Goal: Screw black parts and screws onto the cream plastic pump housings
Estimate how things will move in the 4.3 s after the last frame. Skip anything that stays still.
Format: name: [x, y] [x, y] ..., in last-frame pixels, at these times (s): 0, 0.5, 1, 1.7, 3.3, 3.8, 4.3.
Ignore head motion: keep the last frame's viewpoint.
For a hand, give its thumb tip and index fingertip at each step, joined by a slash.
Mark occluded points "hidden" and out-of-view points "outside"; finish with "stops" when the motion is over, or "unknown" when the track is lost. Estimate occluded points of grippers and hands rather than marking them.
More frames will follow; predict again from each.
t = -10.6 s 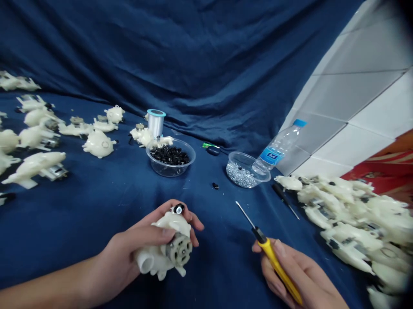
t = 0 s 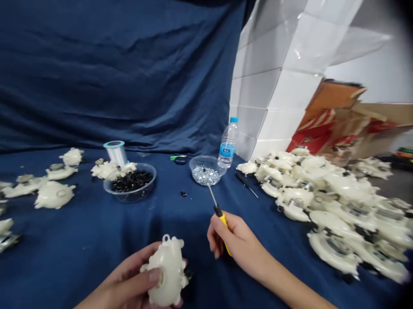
cream plastic pump housing with motor: hidden hidden [180, 279] [184, 264] [184, 275] [183, 279] [181, 307]
yellow-handled screwdriver: [222, 221] [217, 230] [217, 232] [219, 231] [219, 231] [219, 232] [221, 243]
right hand: [208, 215]/[213, 242] [188, 265]/[206, 248] [193, 282]/[214, 246] [198, 272]/[212, 243] [197, 263]/[201, 248] [196, 266]/[200, 252] [195, 300]/[194, 275]

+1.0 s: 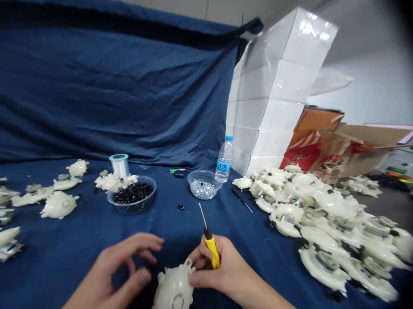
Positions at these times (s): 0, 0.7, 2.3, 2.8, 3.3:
cream plastic pump housing with motor: [174, 289] [179, 275] [178, 285] [177, 288] outside
yellow-handled screwdriver: [210, 243] [212, 242] [213, 243] [212, 243] [213, 253]
right hand: [187, 292]/[208, 257] [191, 283]/[206, 255] [191, 274]/[195, 260] [190, 276]/[194, 263] [188, 307]/[188, 284]

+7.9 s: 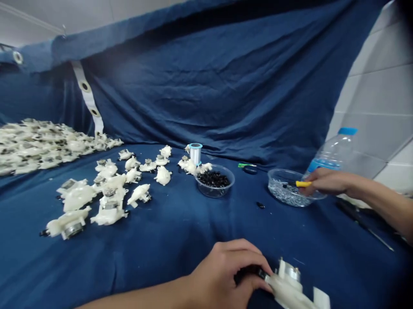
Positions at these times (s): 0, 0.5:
cream plastic pump housing with motor: [294, 291] [302, 306]
yellow-handled screwdriver: [302, 184] [312, 180]
left hand: [273, 282]/[279, 281] [260, 278]/[279, 289]
right hand: [298, 184]/[301, 192] [302, 183]/[304, 183]

